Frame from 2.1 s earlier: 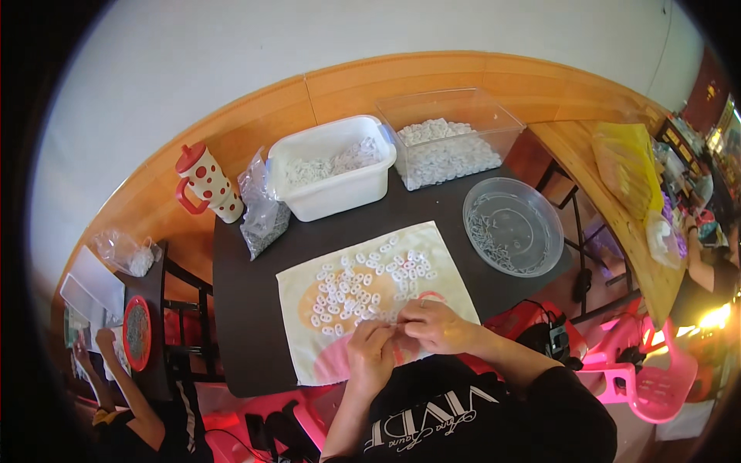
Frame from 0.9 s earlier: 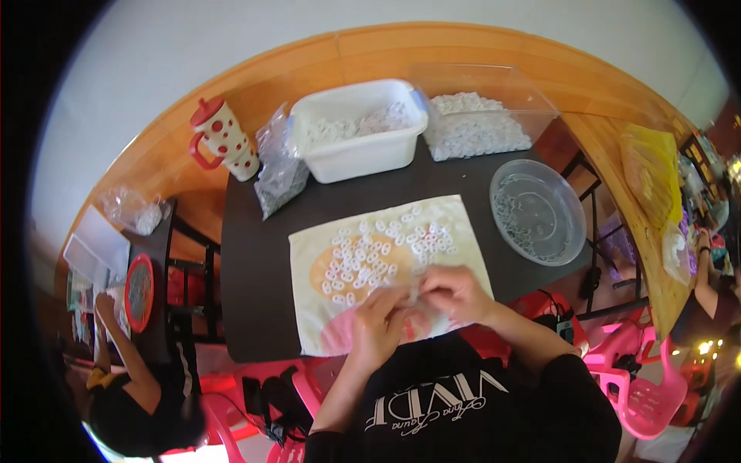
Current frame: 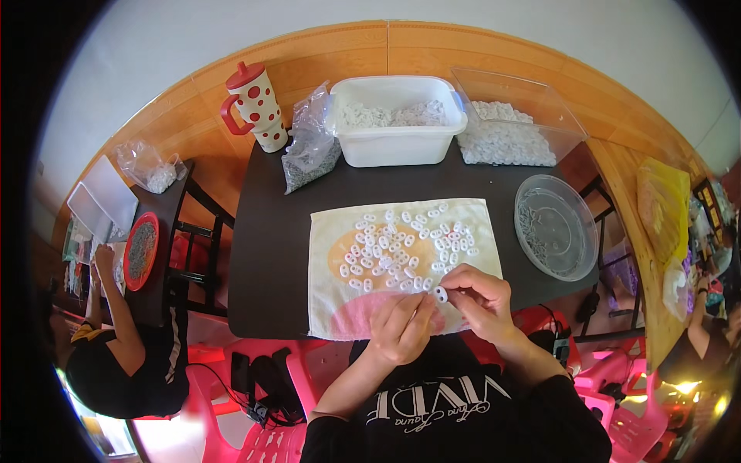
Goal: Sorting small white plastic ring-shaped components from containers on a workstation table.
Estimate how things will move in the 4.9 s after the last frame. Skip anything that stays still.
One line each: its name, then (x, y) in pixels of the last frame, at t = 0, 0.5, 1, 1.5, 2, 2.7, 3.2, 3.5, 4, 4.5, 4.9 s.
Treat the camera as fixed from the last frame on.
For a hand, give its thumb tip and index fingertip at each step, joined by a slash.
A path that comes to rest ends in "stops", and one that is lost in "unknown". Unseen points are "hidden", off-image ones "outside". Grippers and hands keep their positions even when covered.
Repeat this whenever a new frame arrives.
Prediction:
left hand: (420, 305)/(428, 298) (420, 301)/(423, 296) (424, 302)/(428, 283) (417, 297)/(430, 293) (414, 295)/(425, 299) (421, 301)/(431, 302) (416, 304)/(423, 293) (413, 297)/(421, 287) (422, 291)/(428, 283) (433, 310)/(443, 299) (435, 317)/(440, 307)
right hand: (450, 295)/(442, 288) (448, 292)/(446, 285) (443, 294)/(437, 287) (441, 287)/(438, 288) (437, 284)/(439, 294) (435, 285)/(437, 291) (440, 301)/(431, 293) (446, 292)/(436, 285) (446, 291)/(438, 282) (455, 307)/(451, 299) (456, 316)/(452, 307)

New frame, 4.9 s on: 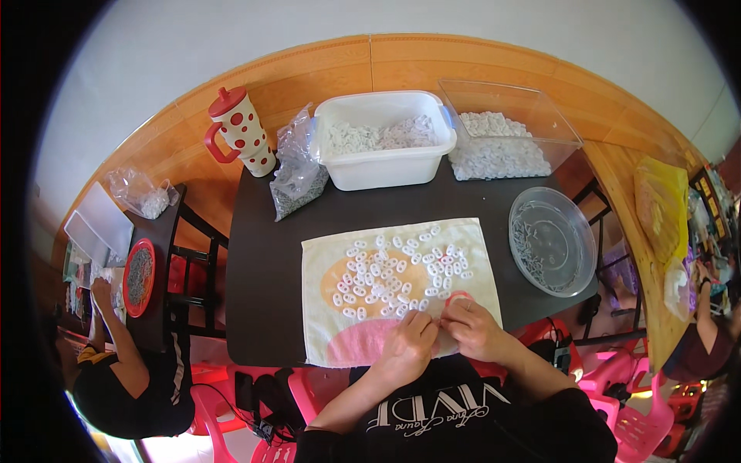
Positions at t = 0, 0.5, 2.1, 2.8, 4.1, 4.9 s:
left hand: (431, 341)/(436, 331) (429, 338)/(434, 330) (424, 334)/(434, 318) (423, 342)/(434, 329) (424, 338)/(435, 315) (408, 325)/(408, 304)
right hand: (452, 338)/(448, 330) (450, 333)/(446, 327) (442, 326)/(443, 327) (451, 339)/(446, 336) (494, 277)/(491, 277) (462, 300)/(455, 285)

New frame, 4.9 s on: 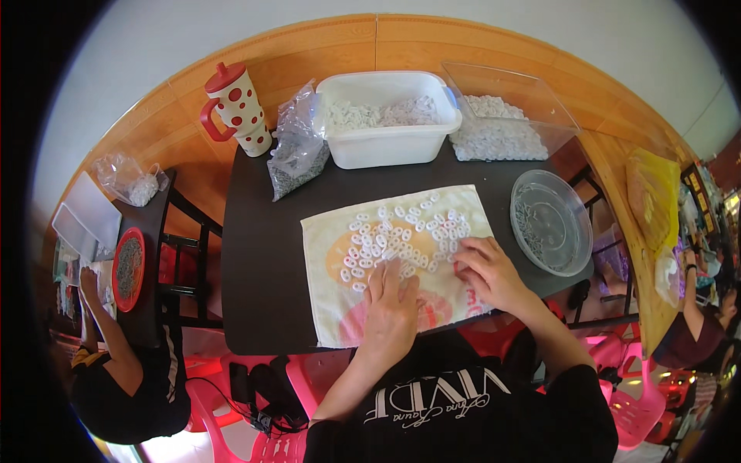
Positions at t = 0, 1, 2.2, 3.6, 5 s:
left hand: (414, 305)/(415, 283) (423, 310)/(433, 294) (389, 281)/(390, 273) (385, 266)/(390, 258) (420, 283)/(418, 274)
right hand: (467, 278)/(461, 262) (464, 285)/(464, 278) (506, 255)/(509, 253) (457, 283)/(454, 282) (442, 271)/(441, 269)

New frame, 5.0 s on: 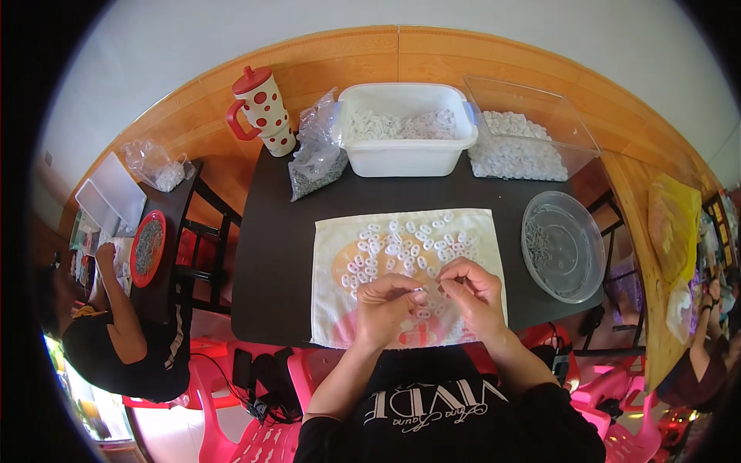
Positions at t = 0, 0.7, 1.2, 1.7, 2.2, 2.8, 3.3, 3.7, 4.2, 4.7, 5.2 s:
small white plastic ring assembly: (418, 291) (430, 295) (430, 297) (429, 299) (409, 292) (415, 296) (433, 290) (416, 300) (424, 305) (424, 297) (438, 297)
left hand: (420, 293)/(419, 285) (421, 299)/(423, 286) (421, 301)/(423, 290) (422, 303)/(422, 291) (402, 297)/(402, 283) (407, 300)/(408, 288) (426, 312)/(424, 285) (413, 310)/(413, 290) (415, 308)/(418, 300) (421, 310)/(422, 295) (432, 315)/(433, 290)
right hand: (442, 285)/(442, 283) (439, 294)/(437, 291) (439, 296)/(437, 295) (434, 297)/(435, 296) (465, 292)/(460, 283) (458, 312)/(454, 308) (441, 291)/(438, 285) (460, 298)/(456, 292) (470, 309)/(458, 300) (481, 304)/(480, 297) (447, 294)/(449, 291)

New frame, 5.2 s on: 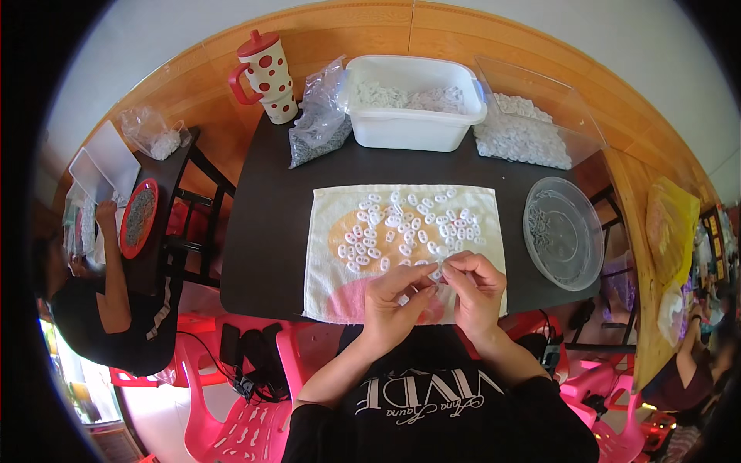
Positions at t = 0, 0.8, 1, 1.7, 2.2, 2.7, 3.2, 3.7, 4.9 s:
left hand: (429, 292)/(432, 266) (429, 297)/(433, 268) (429, 296)/(432, 266) (430, 295)/(431, 267) (427, 291)/(428, 268) (428, 294)/(431, 272) (431, 296)/(432, 270) (430, 293)/(433, 274) (427, 296)/(435, 282)
right hand: (446, 272)/(449, 268) (442, 275)/(445, 270) (439, 277)/(442, 272) (438, 279)/(442, 272) (438, 282)/(441, 276) (441, 285)/(441, 282) (442, 285)/(442, 284) (446, 288)/(444, 283) (454, 292)/(447, 290)

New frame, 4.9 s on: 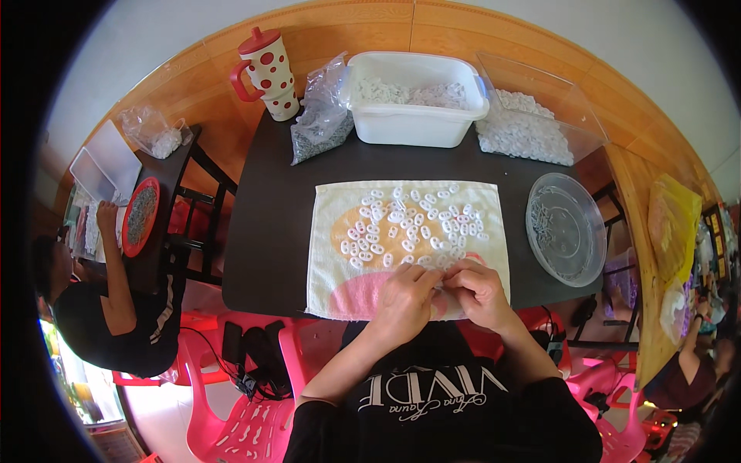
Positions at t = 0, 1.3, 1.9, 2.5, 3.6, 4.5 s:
left hand: (430, 292)/(439, 278) (421, 307)/(430, 299) (423, 294)/(433, 280) (420, 295)/(423, 287) (416, 295)/(420, 285) (412, 274)/(417, 264)
right hand: (458, 288)/(451, 285) (450, 312)/(451, 307) (553, 111)/(554, 111) (440, 236)/(428, 226) (406, 213)/(406, 204) (571, 222)/(568, 215)

